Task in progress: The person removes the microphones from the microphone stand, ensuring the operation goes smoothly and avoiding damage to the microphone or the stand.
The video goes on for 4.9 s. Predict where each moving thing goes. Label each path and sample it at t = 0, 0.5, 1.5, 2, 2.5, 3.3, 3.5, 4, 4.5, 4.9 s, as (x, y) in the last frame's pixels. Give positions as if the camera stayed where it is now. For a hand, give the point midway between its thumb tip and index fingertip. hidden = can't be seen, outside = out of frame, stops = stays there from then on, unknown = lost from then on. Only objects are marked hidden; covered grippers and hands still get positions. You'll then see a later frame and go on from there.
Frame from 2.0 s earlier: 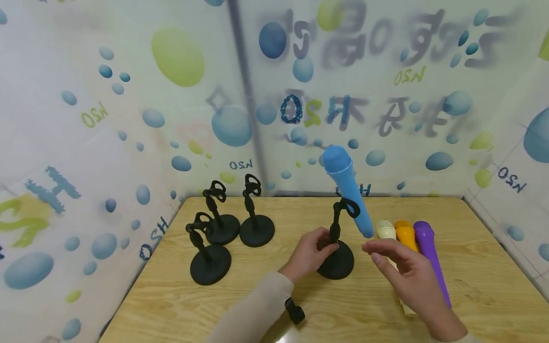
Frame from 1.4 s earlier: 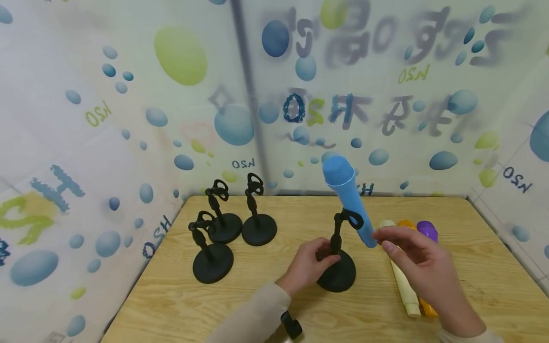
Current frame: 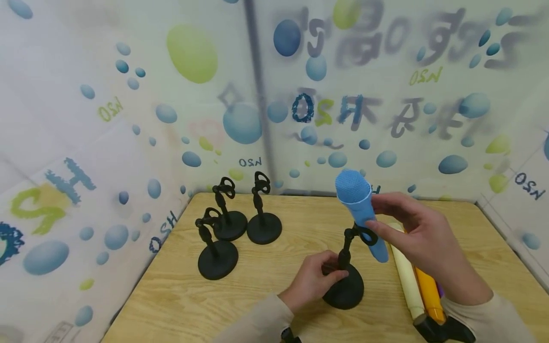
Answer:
blue toy microphone: (362, 213) (365, 217) (364, 219) (364, 219) (362, 217) (358, 210) (356, 208) (355, 205) (352, 197) (350, 193)
right hand: (364, 212) (358, 216) (355, 218) (355, 218) (354, 214) (350, 206) (349, 203) (346, 199) (344, 192) (342, 188)

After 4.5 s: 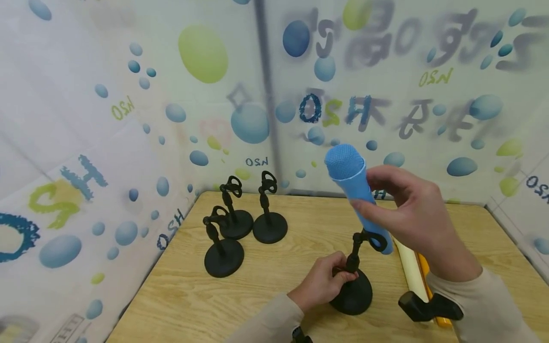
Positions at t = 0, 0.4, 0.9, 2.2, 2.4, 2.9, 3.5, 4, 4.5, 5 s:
blue toy microphone: (360, 197) (359, 193) (354, 186) (348, 171) (353, 169) (365, 173) (388, 185) (406, 198) (415, 213) (425, 227)
right hand: (352, 192) (350, 188) (345, 181) (337, 163) (342, 161) (354, 164) (376, 173) (397, 182) (405, 193) (416, 203)

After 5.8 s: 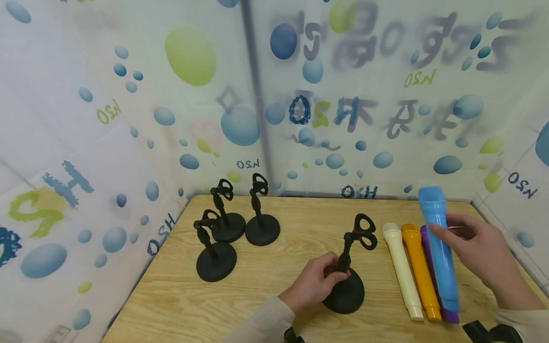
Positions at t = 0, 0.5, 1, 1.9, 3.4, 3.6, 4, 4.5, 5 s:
blue toy microphone: (439, 247) (449, 258) (457, 266) (460, 272) (458, 277) stops
right hand: (433, 221) (448, 231) (458, 239) (459, 251) (457, 258) (460, 260) (476, 263) (473, 250) (437, 246)

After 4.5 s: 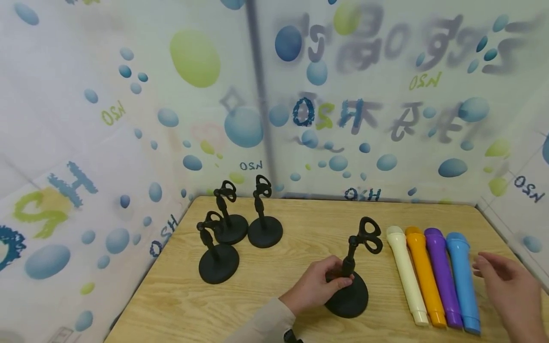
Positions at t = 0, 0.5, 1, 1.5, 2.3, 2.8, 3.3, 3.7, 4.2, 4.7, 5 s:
right hand: (479, 254) (442, 250) (411, 244) (381, 244) (352, 250) (341, 259) stops

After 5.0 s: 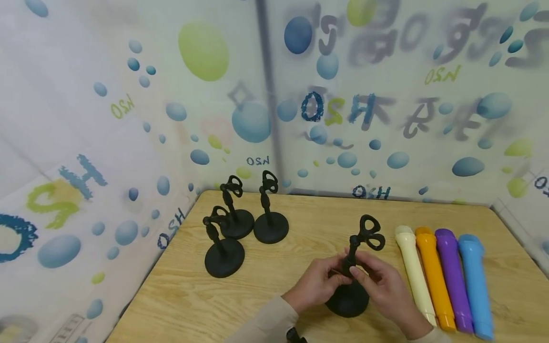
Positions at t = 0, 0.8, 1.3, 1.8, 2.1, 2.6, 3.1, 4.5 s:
black microphone stand: (349, 269) (349, 273) (349, 272) (350, 272) (349, 272) (340, 269) (325, 263) (272, 246)
left hand: (351, 273) (349, 276) (349, 276) (350, 271) (350, 272) (342, 272) (326, 267) (273, 249)
right hand: (344, 259) (343, 260) (342, 260) (342, 260) (342, 261) (340, 261) (328, 257) (303, 264)

